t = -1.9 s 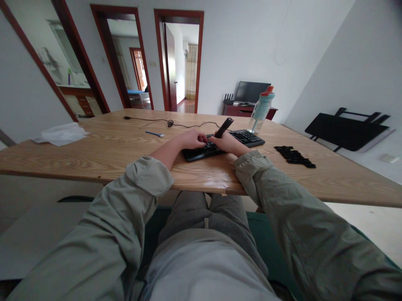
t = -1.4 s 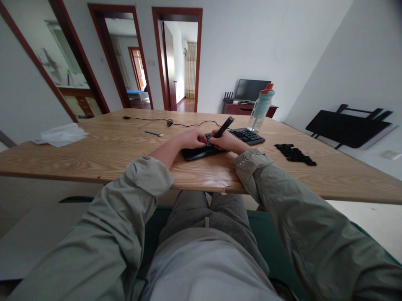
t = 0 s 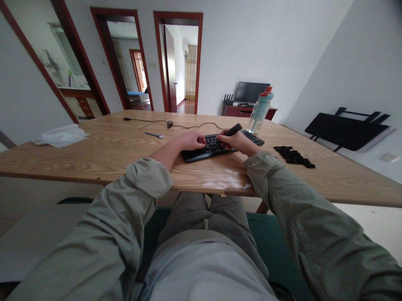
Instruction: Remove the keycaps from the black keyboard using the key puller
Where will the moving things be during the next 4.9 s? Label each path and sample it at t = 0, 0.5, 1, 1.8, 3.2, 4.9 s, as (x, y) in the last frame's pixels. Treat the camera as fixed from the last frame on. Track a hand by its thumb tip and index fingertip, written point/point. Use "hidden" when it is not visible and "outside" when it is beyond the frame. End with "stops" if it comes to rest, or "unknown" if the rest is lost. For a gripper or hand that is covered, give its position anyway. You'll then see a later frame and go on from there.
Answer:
black key puller: (231, 131) (225, 128) (217, 126) (215, 125) (204, 126) (210, 118)
right hand: (216, 138)/(220, 139) (211, 139)/(215, 139) (206, 141)/(210, 142) (203, 143)/(210, 144) (200, 142)/(204, 143) (241, 151)/(239, 149)

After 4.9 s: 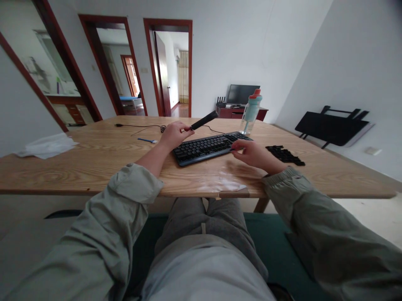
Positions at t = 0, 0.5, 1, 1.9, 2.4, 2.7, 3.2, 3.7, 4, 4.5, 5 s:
black key puller: (203, 121) (204, 122) (205, 123) (209, 128) (208, 137) (209, 139) (210, 137) stops
black keycap: (232, 150) (296, 166) hidden hidden hidden hidden hidden hidden hidden hidden hidden
left hand: (195, 132)/(192, 131) (196, 133)/(193, 132) (195, 133)/(193, 132) (200, 140)/(197, 140) (196, 141)/(196, 137) (196, 140)/(195, 136) (196, 139)/(195, 129) (193, 142)/(195, 128) (190, 139)/(192, 128) (190, 139)/(192, 132) (191, 139)/(192, 133)
right hand: (234, 153)/(232, 151) (298, 172)/(294, 169) unknown

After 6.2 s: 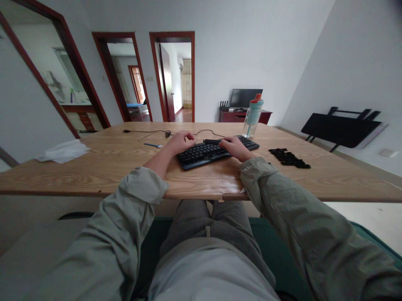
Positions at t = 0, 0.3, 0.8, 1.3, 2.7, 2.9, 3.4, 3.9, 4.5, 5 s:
left hand: (194, 143)/(192, 142) (196, 144)/(193, 142) (196, 145)/(195, 142) (195, 143)/(193, 143) (196, 143)/(194, 144) (198, 144)/(195, 145) (199, 144)/(196, 145) (200, 139)/(198, 136) (200, 144)/(199, 140) (200, 143)/(198, 144)

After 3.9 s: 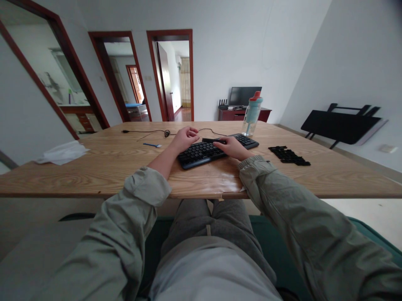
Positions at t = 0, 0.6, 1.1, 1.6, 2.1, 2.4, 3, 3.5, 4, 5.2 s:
black key puller: (214, 140) (213, 140) (213, 140) (214, 140) (215, 139) (214, 139) (229, 137) (231, 137) (232, 137) (218, 135)
left hand: (199, 138)/(197, 135) (199, 143)/(198, 139) (199, 142)/(197, 143) (201, 145)/(200, 136) (203, 143)/(204, 139) (202, 145)/(203, 140) (192, 148)/(192, 145) (191, 148)/(192, 146) (191, 148)/(192, 146) (201, 154)/(201, 150)
right hand: (213, 143)/(214, 146) (214, 140)/(215, 147) (214, 140)/(217, 147) (218, 136)/(220, 144) (220, 135)/(221, 144) (218, 136)/(223, 143) (222, 137)/(226, 151) (224, 133)/(227, 151) (224, 133)/(227, 151) (207, 133)/(213, 140)

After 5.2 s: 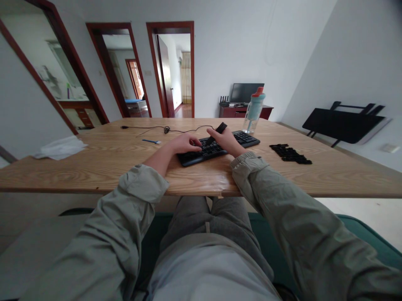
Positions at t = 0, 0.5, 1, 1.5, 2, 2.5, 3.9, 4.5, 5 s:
black key puller: (219, 131) (214, 130) (218, 134) (224, 145) (215, 158) (213, 152) (207, 132) stops
left hand: (201, 151)/(201, 147) (200, 150)/(200, 147) (200, 152)/(201, 147) (199, 154)/(201, 149) (196, 155)/(200, 149) (196, 154)/(201, 149) stops
right hand: (207, 130)/(213, 136) (205, 126)/(211, 133) (206, 134)/(211, 140) (210, 146)/(212, 147) (206, 158)/(208, 158) (203, 154)/(206, 154) (196, 148)/(202, 148) (193, 146)/(199, 149) (197, 144)/(202, 145)

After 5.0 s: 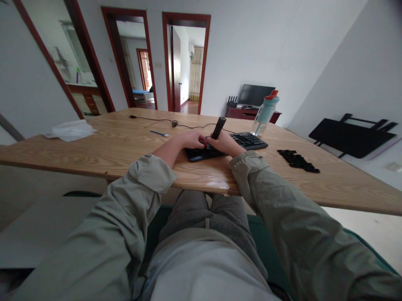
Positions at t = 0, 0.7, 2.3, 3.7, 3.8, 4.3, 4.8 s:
black key puller: (218, 129) (212, 125) hidden (239, 127) (239, 127) (239, 128) (233, 126)
left hand: (201, 147)/(205, 148) (203, 150)/(207, 148) (205, 152)/(206, 147) (211, 140)/(213, 140) stops

